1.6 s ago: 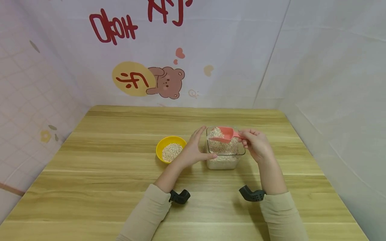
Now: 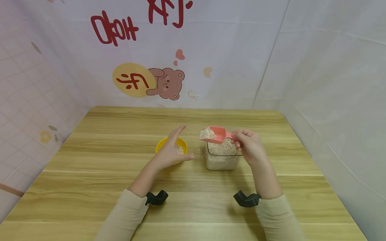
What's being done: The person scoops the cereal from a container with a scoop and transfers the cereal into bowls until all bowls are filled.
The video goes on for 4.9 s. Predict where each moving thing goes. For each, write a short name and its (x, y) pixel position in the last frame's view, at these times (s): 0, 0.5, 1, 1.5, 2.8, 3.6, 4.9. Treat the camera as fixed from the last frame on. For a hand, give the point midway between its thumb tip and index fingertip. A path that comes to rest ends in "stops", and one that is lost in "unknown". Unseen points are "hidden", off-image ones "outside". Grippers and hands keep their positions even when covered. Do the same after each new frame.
pink plastic scoop: (218, 135) (211, 136) (200, 137) (195, 136) (186, 138) (188, 137) (194, 137)
left hand: (191, 140) (181, 143) (172, 146) (168, 149) unknown
right hand: (233, 134) (225, 136) (213, 136) (207, 134) (193, 134) (196, 133) (207, 135)

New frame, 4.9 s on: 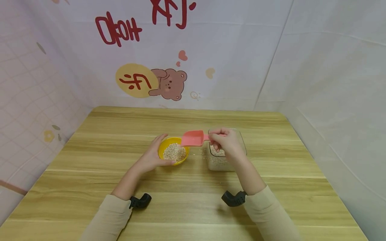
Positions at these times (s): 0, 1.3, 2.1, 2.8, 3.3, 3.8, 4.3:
pink plastic scoop: (196, 138) (225, 135) (235, 137) (241, 137) (241, 138) (240, 138) (237, 139)
left hand: (171, 147) (190, 145) (207, 145) (215, 142) (216, 141) unknown
right hand: (209, 135) (240, 136) (249, 136) (253, 135) (249, 135) (248, 136) (243, 136)

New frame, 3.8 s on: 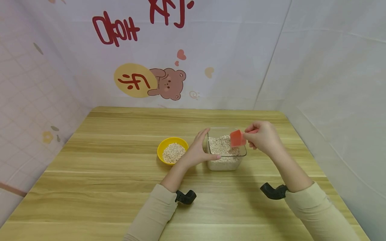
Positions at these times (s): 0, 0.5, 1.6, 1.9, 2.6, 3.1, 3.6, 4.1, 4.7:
pink plastic scoop: (239, 138) (237, 139) (226, 142) (225, 142) (228, 141) (229, 141) (231, 139) (230, 137) (224, 136)
right hand: (247, 135) (242, 136) (230, 140) (230, 140) (236, 139) (242, 140) (244, 140) (245, 138) (239, 137)

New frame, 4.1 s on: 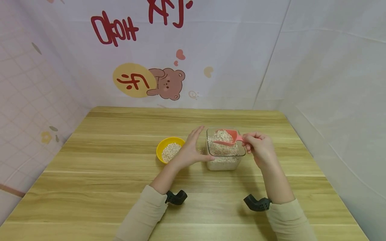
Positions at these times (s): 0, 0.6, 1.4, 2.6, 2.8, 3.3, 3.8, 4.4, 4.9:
pink plastic scoop: (229, 137) (223, 136) (208, 137) (188, 138) stops
left hand: (210, 141) (201, 142) (181, 144) unknown
right hand: (244, 138) (238, 137) (222, 137) (200, 136) (198, 135) (193, 134) (191, 133) (192, 132) (195, 132)

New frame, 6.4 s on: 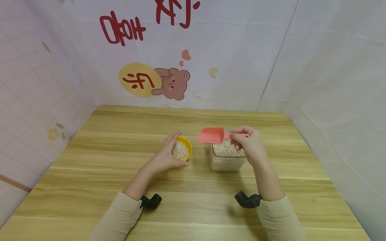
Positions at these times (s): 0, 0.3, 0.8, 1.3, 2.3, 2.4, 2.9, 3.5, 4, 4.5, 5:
pink plastic scoop: (216, 135) (226, 135) (235, 136) (234, 140) (228, 142) (228, 143) (224, 143) (225, 139) (228, 138) (230, 137) (231, 135)
left hand: (185, 147) (192, 146) (206, 144) unknown
right hand: (231, 134) (240, 135) (248, 135) (247, 138) (237, 141) (237, 141) (235, 141) (238, 138) (241, 137) (244, 136) (245, 135)

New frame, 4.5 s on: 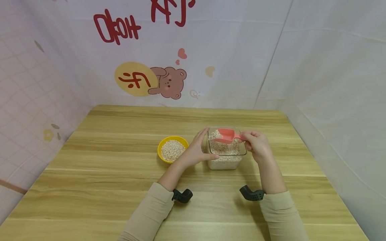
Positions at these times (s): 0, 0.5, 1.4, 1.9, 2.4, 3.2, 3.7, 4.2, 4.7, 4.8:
pink plastic scoop: (227, 136) (228, 134) (216, 136) (200, 136) (191, 136) (188, 137) (189, 136) (197, 134) (212, 131) (215, 131)
left hand: (215, 141) (210, 140) (185, 143) (173, 146) (171, 148) (171, 150) (171, 150) (171, 149) (175, 145) (178, 145)
right hand: (241, 135) (242, 133) (230, 136) (214, 133) (201, 132) (195, 133) (197, 132) (210, 130) (226, 129) (229, 129)

